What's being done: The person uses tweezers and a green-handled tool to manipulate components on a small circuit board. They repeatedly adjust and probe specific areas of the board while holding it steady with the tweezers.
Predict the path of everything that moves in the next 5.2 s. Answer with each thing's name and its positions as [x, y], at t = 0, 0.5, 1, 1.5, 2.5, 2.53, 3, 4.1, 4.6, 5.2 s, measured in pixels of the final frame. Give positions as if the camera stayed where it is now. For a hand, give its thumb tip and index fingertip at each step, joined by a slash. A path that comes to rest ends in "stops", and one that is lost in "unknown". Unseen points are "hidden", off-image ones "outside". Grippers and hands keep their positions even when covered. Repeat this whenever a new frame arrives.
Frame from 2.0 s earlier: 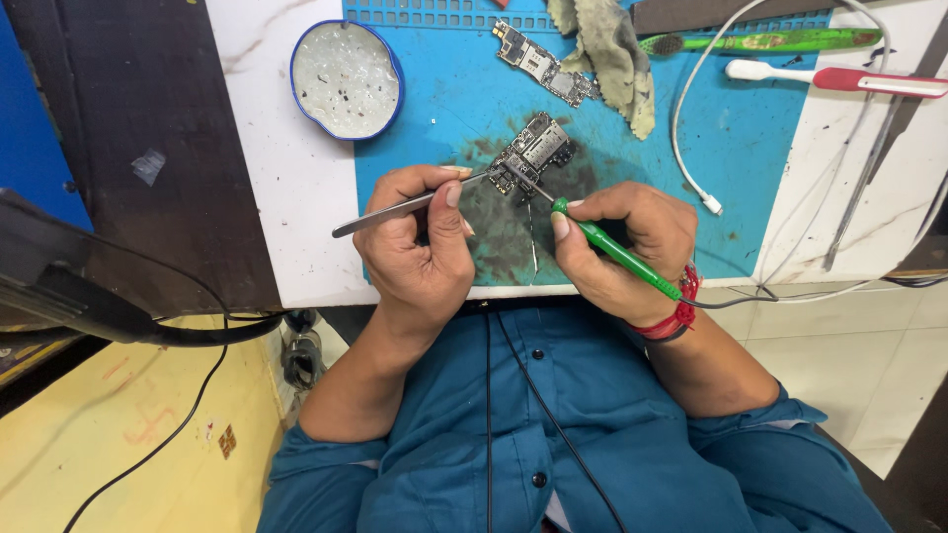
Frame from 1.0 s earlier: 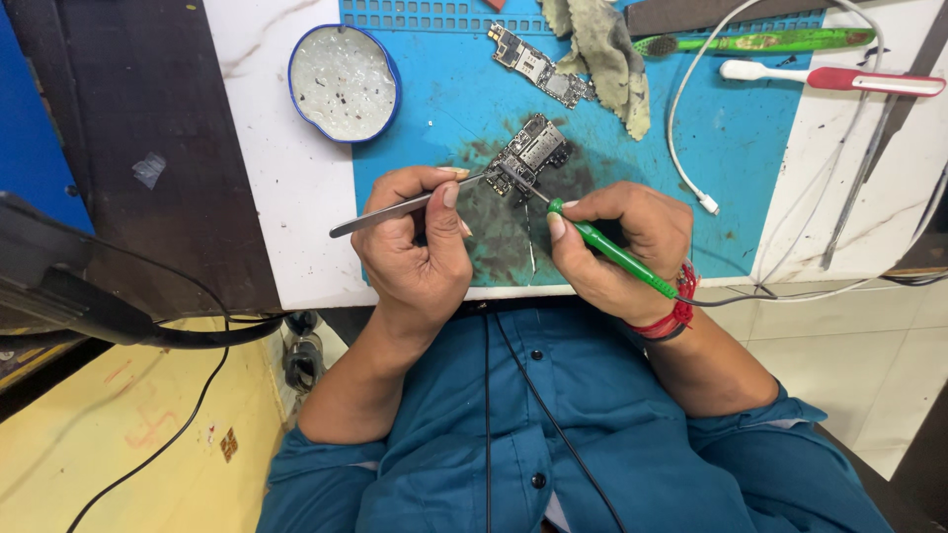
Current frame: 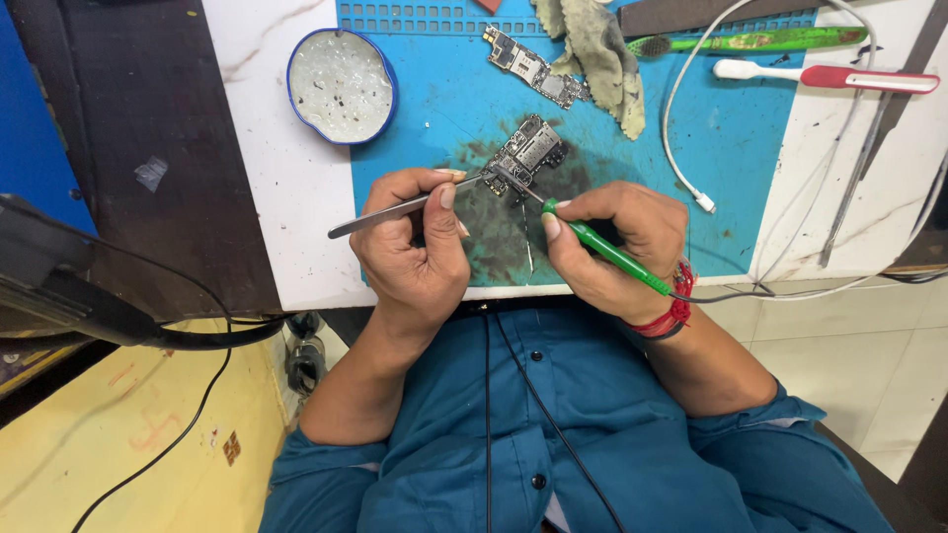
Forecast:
green soldering iron: [594, 241] [597, 240] [597, 241] [598, 241] [604, 237] [604, 237] [602, 239] [597, 235] [600, 234] [568, 204]
left hand: [446, 185]/[448, 180] [448, 184]/[449, 180] [448, 184]/[449, 179] [448, 184]/[449, 180] [448, 185]/[449, 180] [448, 185]/[450, 180] [448, 185]/[450, 180] [448, 185]/[450, 179] [449, 187]/[447, 179] [427, 187]/[420, 172]
right hand: [555, 217]/[568, 210] [558, 215]/[574, 211] [558, 217]/[571, 211] [561, 217]/[576, 213] [564, 209]/[580, 206] [564, 208]/[581, 205] [563, 210]/[579, 206] [558, 211]/[573, 204] [565, 207]/[582, 201] [521, 214]/[538, 160]

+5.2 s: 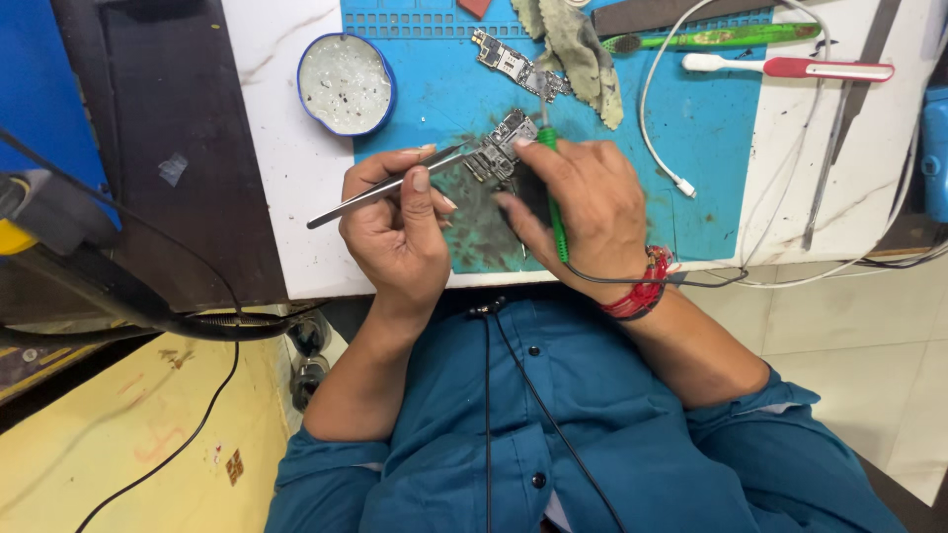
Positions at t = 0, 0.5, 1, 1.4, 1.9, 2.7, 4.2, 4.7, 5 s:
metal tweezers: [390, 187] [383, 209] [376, 210] [391, 213] [391, 179] [407, 178] stops
green soldering iron: [552, 185] [553, 180] [543, 181] [545, 181] [610, 205] [603, 235] stops
left hand: [420, 171]/[414, 158] [408, 195]/[396, 177] [404, 189]/[394, 175] [420, 198]/[408, 180] [431, 164]/[430, 155] [441, 164]/[443, 166] stops
right hand: [510, 199]/[523, 142] [507, 198]/[528, 136] [528, 195]/[516, 151] [534, 187]/[516, 142] [579, 187]/[591, 161] [565, 214]/[581, 213] stops

